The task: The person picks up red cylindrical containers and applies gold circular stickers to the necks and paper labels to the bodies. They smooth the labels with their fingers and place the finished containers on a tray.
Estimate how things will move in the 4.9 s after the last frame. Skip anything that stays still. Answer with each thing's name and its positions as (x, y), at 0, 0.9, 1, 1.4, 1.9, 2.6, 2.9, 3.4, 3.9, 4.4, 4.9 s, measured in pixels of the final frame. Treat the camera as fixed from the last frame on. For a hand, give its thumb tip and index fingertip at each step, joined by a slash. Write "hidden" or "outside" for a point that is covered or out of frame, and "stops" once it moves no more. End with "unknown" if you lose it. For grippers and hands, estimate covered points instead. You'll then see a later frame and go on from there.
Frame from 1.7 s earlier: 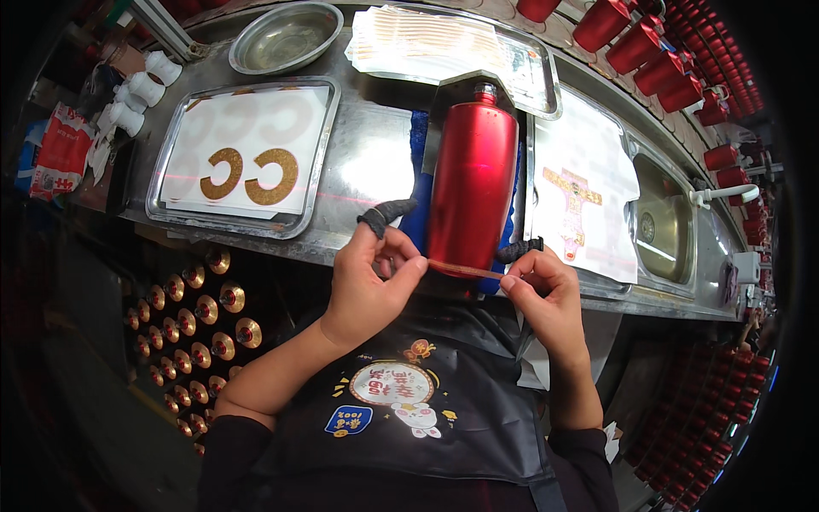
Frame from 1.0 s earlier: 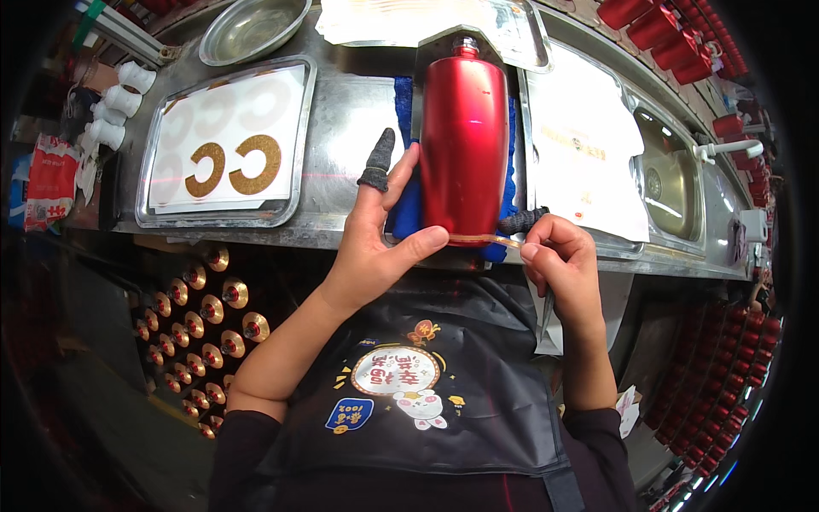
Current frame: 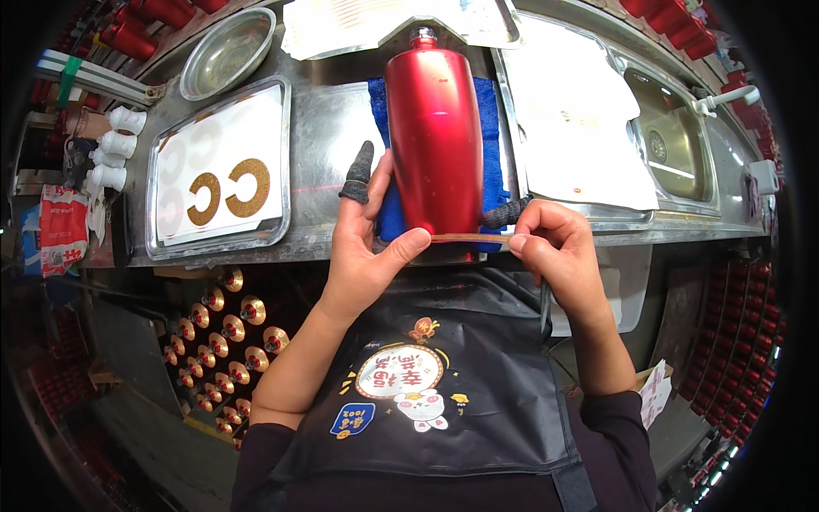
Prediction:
dark flat scraper card: (545, 307) (545, 302) (545, 303) (544, 302) (543, 301) (543, 298) (540, 296) (530, 289) (525, 285) (545, 313) (541, 292)
left hand: (425, 231)/(377, 150) (419, 225)/(376, 152) (436, 233)/(384, 154) (429, 231)/(383, 155) (430, 234)/(385, 158) (418, 280)/(420, 240) (412, 274)/(417, 244) (406, 266)/(432, 235) (444, 239)/(463, 221) (408, 271)/(402, 233) (415, 259)/(436, 235)
right hand: (515, 238)/(521, 247) (514, 237)/(521, 245) (512, 241)/(521, 248) (512, 241)/(523, 248) (516, 235)/(521, 244) (512, 236)/(519, 243) (510, 235)/(521, 244) (499, 230)/(510, 235) (488, 231)/(502, 236) (506, 250)/(521, 253) (503, 234)/(514, 240)

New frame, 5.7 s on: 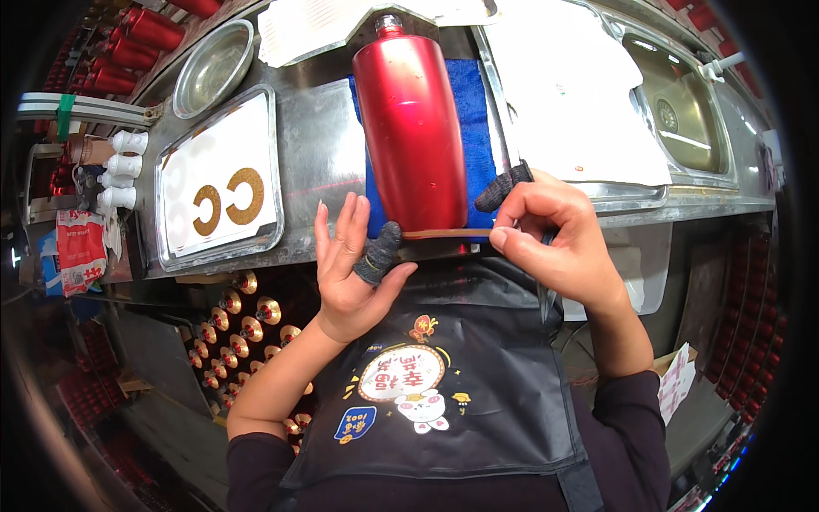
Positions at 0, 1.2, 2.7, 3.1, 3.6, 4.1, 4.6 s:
thin gold strip decal: (444, 233) (441, 231) (450, 228) (456, 224) (441, 234) (460, 224) (432, 233)
dark flat scraper card: (545, 300) (541, 291) (543, 279) (532, 279) (547, 299) (534, 281) (531, 290)
left hand: (406, 265)/(394, 228) (407, 267)/(395, 230) (409, 248)/(418, 228) (438, 225)/(446, 195) (402, 261)/(391, 230) (419, 245)/(432, 233) (405, 248)/(382, 201)
right hand: (498, 237)/(511, 238) (491, 232)/(502, 232) (496, 222)/(503, 228) (483, 226)/(492, 226) (497, 238)/(509, 238) (486, 224)/(497, 224) (480, 235)/(490, 234)

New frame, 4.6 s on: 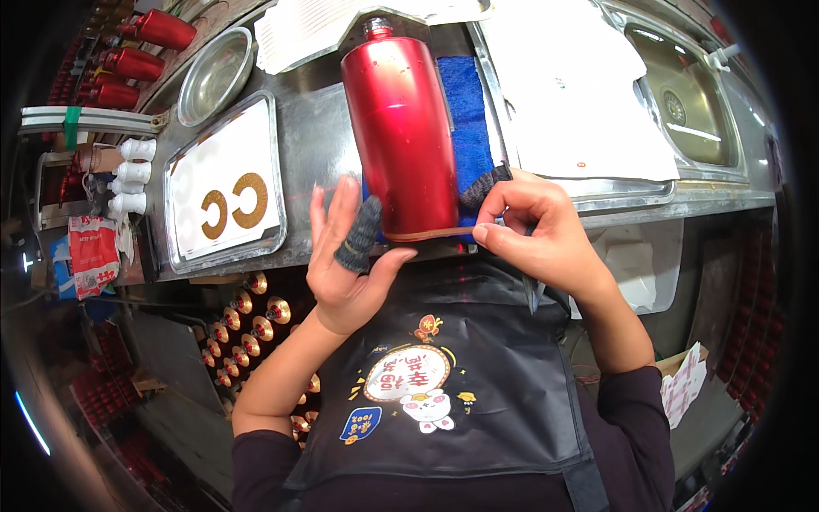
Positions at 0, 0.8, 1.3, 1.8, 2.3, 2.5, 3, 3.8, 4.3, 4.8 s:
thin gold strip decal: (431, 234) (465, 225) (431, 235) (457, 226) (424, 235) (415, 238) (422, 238) (425, 238) (435, 233) (444, 231)
dark flat scraper card: (532, 291) (537, 279) (530, 289) (532, 282) (519, 290) (483, 305) (484, 304) (467, 315) stops
left hand: (407, 249)/(382, 202) (423, 250)/(432, 235) (405, 252)/(388, 211) (408, 247)/(427, 235) (408, 245)/(380, 188) (381, 232)/(352, 174) (391, 232)/(364, 175) (412, 235)/(376, 171) (411, 276)/(396, 240) (405, 271)/(398, 240)
right hand: (480, 236)/(491, 234) (483, 225)/(496, 227) (478, 231)/(488, 233) (480, 225)/(491, 227) (473, 229)/(482, 229) (444, 231)/(470, 197) (451, 229)/(466, 181) (440, 232)/(464, 180) (410, 237)/(462, 176) (427, 230)/(463, 172)

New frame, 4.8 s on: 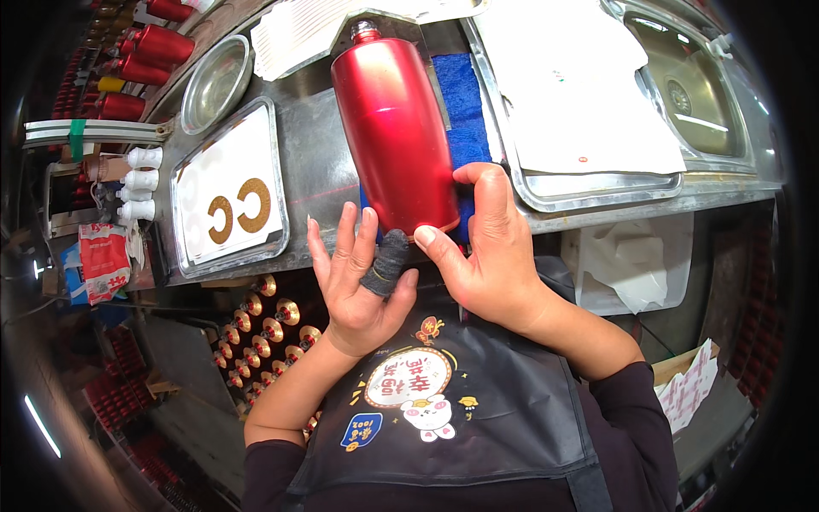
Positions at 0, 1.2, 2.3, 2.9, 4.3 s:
red bottle: (397, 134) (392, 133) (402, 132) (404, 139) (430, 156)
thin gold strip decal: (444, 232) hidden (404, 236) (417, 239) (428, 250)
clear label decal with gold characters: (567, 102) (567, 102) (567, 102) (563, 103) (570, 36)
dark flat scraper card: (463, 315) (491, 284) hidden (623, 183) (584, 7)
left hand: (406, 272)/(398, 242) (433, 224)/(420, 159) (409, 221)/(375, 166) (424, 239)/(374, 166) (446, 266)/(406, 184)
right hand: (425, 232)/(460, 171) (468, 267)/(451, 248) (463, 277)/(429, 254) (572, 128)/(561, 96) outside

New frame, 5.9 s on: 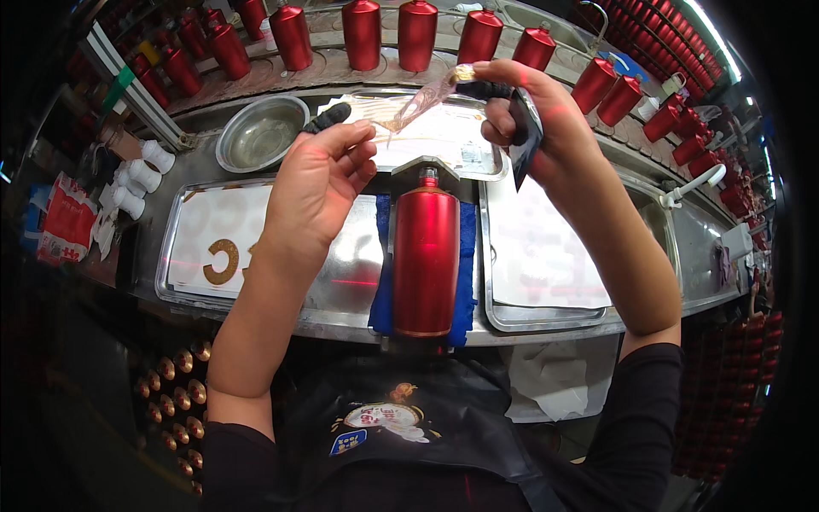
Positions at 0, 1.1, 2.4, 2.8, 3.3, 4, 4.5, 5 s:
clear label decal with gold characters: (424, 102) (433, 270) (432, 261) stops
dark flat scraper card: (526, 138) (503, 362) hidden hidden hidden hidden hidden hidden
left hand: (355, 126)/(353, 122) (365, 317)/(357, 274) (412, 312)/(389, 239) (419, 320)/(412, 254) (415, 315)/(414, 253) (419, 313)/(421, 251) unknown
right hand: (491, 68)/(474, 73) (486, 310)/(499, 307) (441, 320)/(445, 256) (440, 309)/(447, 240) (440, 294)/(439, 233) (455, 307)/(454, 243) (456, 304)/(460, 221) (436, 318)/(444, 236)

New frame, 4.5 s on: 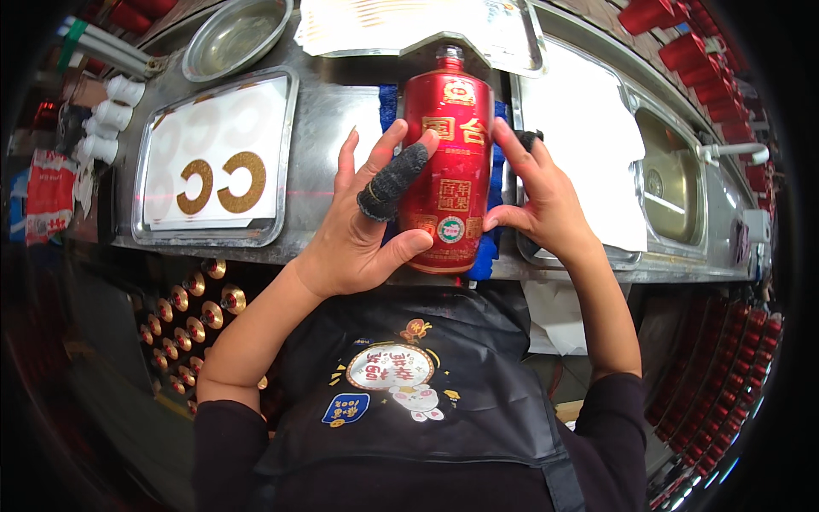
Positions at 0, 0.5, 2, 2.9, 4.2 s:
right hand: (481, 227)/(491, 120) (457, 245)/(469, 138) (463, 236)/(477, 138) (462, 242)/(478, 139) (461, 236)/(465, 137)

